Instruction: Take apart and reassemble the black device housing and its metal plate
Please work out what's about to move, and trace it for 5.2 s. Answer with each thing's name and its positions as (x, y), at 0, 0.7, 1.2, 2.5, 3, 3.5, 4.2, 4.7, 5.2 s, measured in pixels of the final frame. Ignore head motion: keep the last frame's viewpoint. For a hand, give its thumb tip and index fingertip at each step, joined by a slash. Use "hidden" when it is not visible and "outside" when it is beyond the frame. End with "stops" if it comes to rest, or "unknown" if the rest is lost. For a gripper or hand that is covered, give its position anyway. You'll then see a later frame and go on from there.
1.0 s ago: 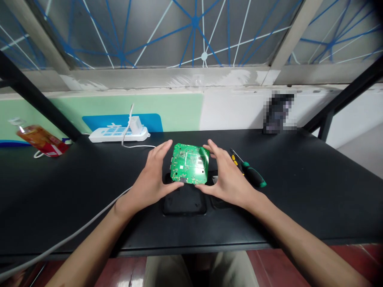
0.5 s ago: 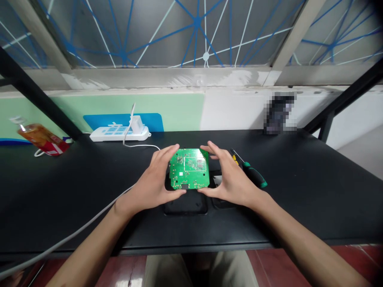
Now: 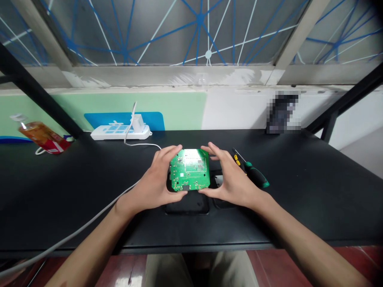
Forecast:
green circuit board: (190, 170) (191, 165) (191, 170) (187, 173) (190, 169) (191, 172) (191, 178) (191, 178) (187, 181)
left hand: (184, 189)/(183, 146) (183, 182)/(187, 149) (185, 185)/(193, 154) (194, 202)/(178, 141) (189, 193)/(174, 137) (185, 195)/(183, 145) (183, 204)/(182, 148) (183, 202)/(183, 148) (175, 227)/(169, 159)
right hand: (201, 189)/(208, 142) (200, 186)/(207, 142) (198, 189)/(201, 154) (193, 204)/(202, 147) (198, 191)/(206, 143) (202, 192)/(206, 144) (214, 188)/(212, 144) (210, 188)/(213, 141) (208, 191)/(214, 141)

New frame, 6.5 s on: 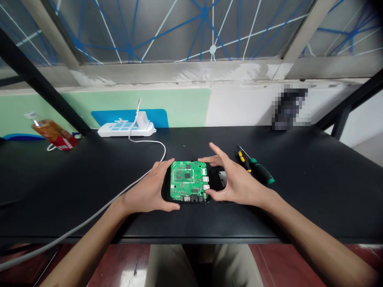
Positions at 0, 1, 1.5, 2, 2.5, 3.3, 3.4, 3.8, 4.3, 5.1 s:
green circuit board: (189, 181) (190, 183) (190, 184) (189, 185) (189, 186) (187, 186) (187, 186) (184, 202) stops
black cover with metal plate and label: (223, 179) (223, 179) (223, 179) (223, 179) (223, 179) (223, 179) (223, 179) (223, 179) (228, 187) (189, 172)
black housing tray: (187, 195) (187, 195) (187, 196) (187, 195) (187, 195) (187, 195) (187, 195) (186, 209) stops
left hand: (180, 207)/(178, 160) (179, 206)/(178, 163) (179, 209)/(180, 165) (179, 209)/(181, 168) (179, 210)/(183, 169) (178, 207)/(184, 173) (178, 208)/(184, 173) (183, 214)/(183, 174) (179, 209)/(183, 166) (184, 201)/(177, 154)
right hand: (208, 190)/(209, 143) (207, 191)/(206, 145) (207, 192)/(203, 150) (206, 188)/(200, 154) (205, 185)/(197, 162) (204, 183)/(197, 163) (206, 181)/(200, 159) (235, 189)/(226, 156) (242, 203)/(229, 159) (202, 189)/(204, 137)

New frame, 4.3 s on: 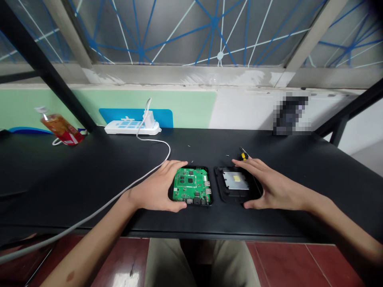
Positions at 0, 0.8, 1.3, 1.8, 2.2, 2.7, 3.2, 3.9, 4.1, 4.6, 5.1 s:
black cover with metal plate and label: (236, 183) (208, 163) (215, 163) (210, 162) (208, 160) (209, 160) (208, 161) (204, 160) (203, 156) (208, 163) (209, 161)
left hand: (184, 205)/(188, 164) (190, 198)/(184, 152) (200, 192)/(201, 141) (197, 190)/(198, 141) (197, 191)/(196, 142) (197, 190)/(197, 144) (197, 188)/(198, 145) (200, 184)/(201, 141) (205, 186)/(190, 132) (204, 203)/(191, 133) (200, 194)/(188, 132)
right hand: (244, 203)/(233, 160) (208, 187)/(212, 136) (207, 190)/(213, 143) (207, 193)/(215, 142) (209, 192)/(220, 140) (210, 192)/(223, 138) (209, 190)/(221, 138) (203, 190)/(219, 142) (201, 198)/(222, 139) (200, 206)/(211, 140) (207, 197)/(221, 137)

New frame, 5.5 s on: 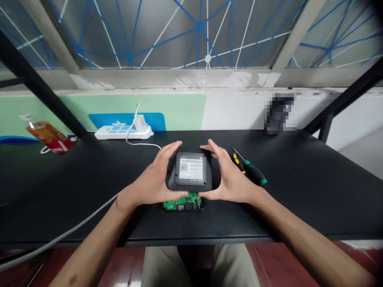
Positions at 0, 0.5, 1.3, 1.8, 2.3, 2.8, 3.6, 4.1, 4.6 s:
black cover with metal plate and label: (190, 171) (190, 173) (185, 185) (183, 187) stops
left hand: (187, 194)/(181, 142) (187, 194)/(185, 148) (180, 210)/(183, 162) (178, 215)/(183, 166) (178, 215)/(182, 166) (179, 212)/(182, 167) (170, 203)/(172, 168) (167, 203)/(172, 170) (174, 215)/(182, 172)
right hand: (200, 196)/(209, 139) (200, 196)/(207, 140) (197, 215)/(194, 152) (195, 217)/(189, 158) (196, 218)/(188, 161) (197, 219)/(188, 162) (195, 213)/(188, 163) (194, 217)/(190, 164) (195, 217)/(189, 164)

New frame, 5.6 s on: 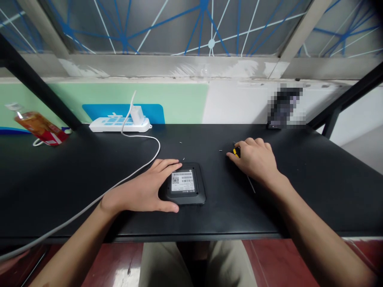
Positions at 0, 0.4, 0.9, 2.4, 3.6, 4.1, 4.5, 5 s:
yellow and black screwdriver: (238, 152) (239, 161) (251, 129) (221, 143) hidden (208, 144) (192, 143) (192, 140)
small silver screw: (220, 151) (220, 151) (220, 151) (200, 168) (193, 169) stops
right hand: (229, 153)/(237, 149) (228, 154)/(231, 147) (246, 131)/(257, 117) (235, 132)/(240, 125) (228, 139)/(234, 127) (231, 136)/(241, 128) (210, 140)/(219, 134) (204, 138)/(211, 132)

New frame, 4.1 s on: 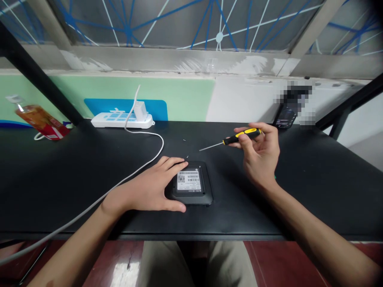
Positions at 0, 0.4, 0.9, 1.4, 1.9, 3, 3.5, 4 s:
yellow and black screwdriver: (236, 138) (218, 137) (210, 134) (221, 131) (227, 144) (224, 151) (235, 157) (231, 138)
small silver screw: (184, 140) (184, 140) (184, 140) (187, 143) (202, 176) (201, 187) stops
left hand: (186, 211)/(189, 164) (187, 210)/(190, 164) (181, 208)/(190, 166) (185, 209)/(187, 166) (184, 202)/(186, 161) (184, 203)/(186, 161) (185, 205)/(186, 161) (184, 208)/(183, 159)
right hand: (239, 134)/(250, 126) (216, 138)/(226, 132) (209, 135)/(217, 130) (223, 128)/(232, 122) (228, 131)/(229, 124) (225, 140)/(223, 129) (241, 149)/(241, 134) (232, 139)/(245, 123)

